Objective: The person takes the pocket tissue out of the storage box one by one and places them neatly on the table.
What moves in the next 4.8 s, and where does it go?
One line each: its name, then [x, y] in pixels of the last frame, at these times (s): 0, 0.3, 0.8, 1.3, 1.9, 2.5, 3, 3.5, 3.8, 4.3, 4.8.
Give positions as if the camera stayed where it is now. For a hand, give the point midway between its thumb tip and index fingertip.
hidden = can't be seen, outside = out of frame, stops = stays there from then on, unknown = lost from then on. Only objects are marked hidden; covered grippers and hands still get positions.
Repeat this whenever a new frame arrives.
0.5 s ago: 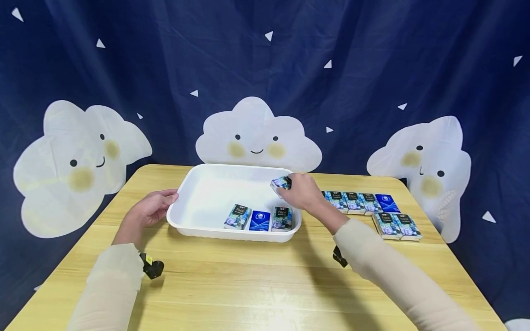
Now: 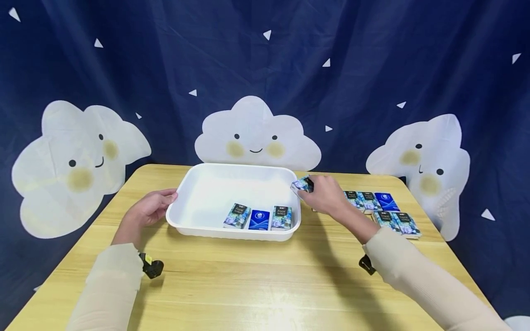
floral pocket tissue pack: [304, 185] [313, 196] [320, 221] [323, 226] [324, 227] [325, 228] [326, 229] [332, 229] [336, 229] stops
right hand: [302, 188] [313, 198] [319, 221] [321, 225] [322, 219] [312, 220] [317, 217] [325, 222] [329, 220] [334, 223] [339, 221]

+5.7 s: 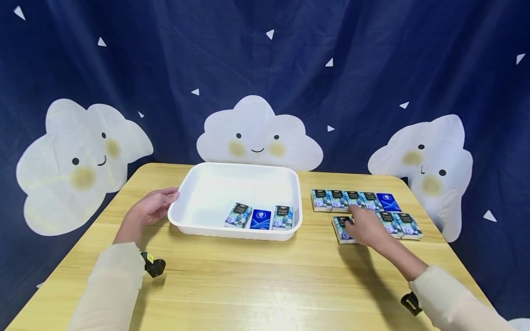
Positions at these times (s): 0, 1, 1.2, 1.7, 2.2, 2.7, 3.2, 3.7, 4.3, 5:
floral pocket tissue pack: [344, 229] [354, 225] [358, 223] [365, 222] stops
right hand: [345, 219] [349, 226] [355, 226] [362, 224] [363, 223] [364, 223] [364, 224] [353, 213] [311, 197] [277, 204]

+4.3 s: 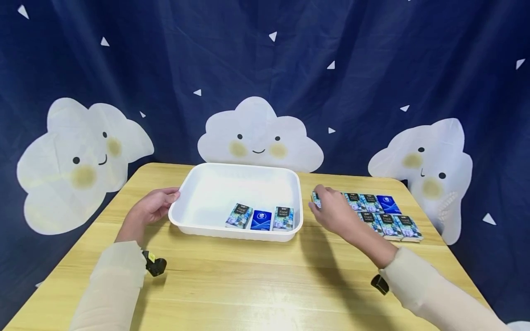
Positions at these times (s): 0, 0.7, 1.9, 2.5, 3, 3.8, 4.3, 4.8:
floral pocket tissue pack: [283, 218] [283, 218] hidden hidden hidden [278, 208] [292, 195] [318, 204]
right hand: [312, 198] [277, 205] [275, 220] [274, 218] [274, 219] [273, 210] [290, 199] [316, 210]

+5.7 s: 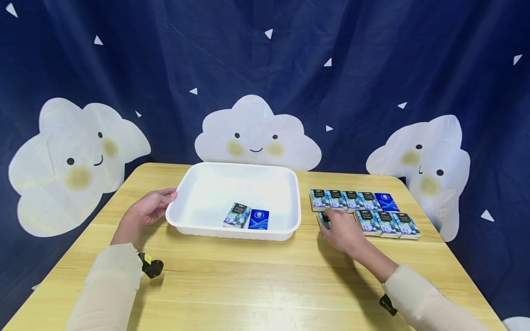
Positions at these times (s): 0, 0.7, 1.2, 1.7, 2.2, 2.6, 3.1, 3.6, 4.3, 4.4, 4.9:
floral pocket tissue pack: [326, 222] [329, 222] [338, 221] [347, 221] stops
right hand: [323, 219] [322, 225] [333, 224] [342, 224] [342, 222] [342, 222] [342, 222] [342, 221] [332, 209] [325, 207] [288, 203]

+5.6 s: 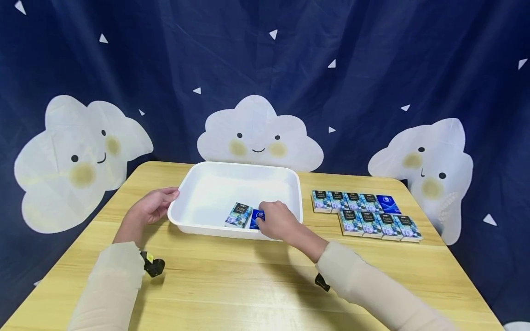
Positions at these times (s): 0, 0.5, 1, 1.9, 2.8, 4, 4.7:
dark blue pocket tissue pack: [259, 219] [258, 218] [258, 216] [260, 215] [280, 200] [328, 218] [328, 221]
right hand: [257, 217] [252, 219] [249, 222] [259, 222] [277, 199] [323, 218] [319, 222]

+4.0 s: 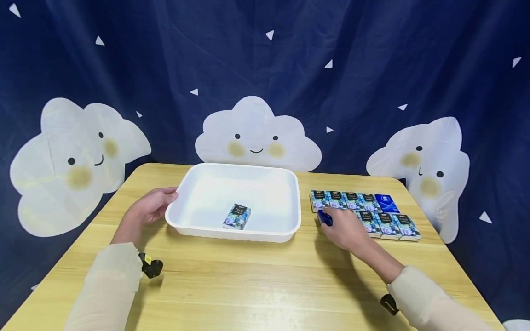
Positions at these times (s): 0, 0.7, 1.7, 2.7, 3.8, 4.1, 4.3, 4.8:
right hand: [322, 218] [318, 222] [324, 225] [325, 224] [284, 206] [264, 206] [251, 205] [222, 214]

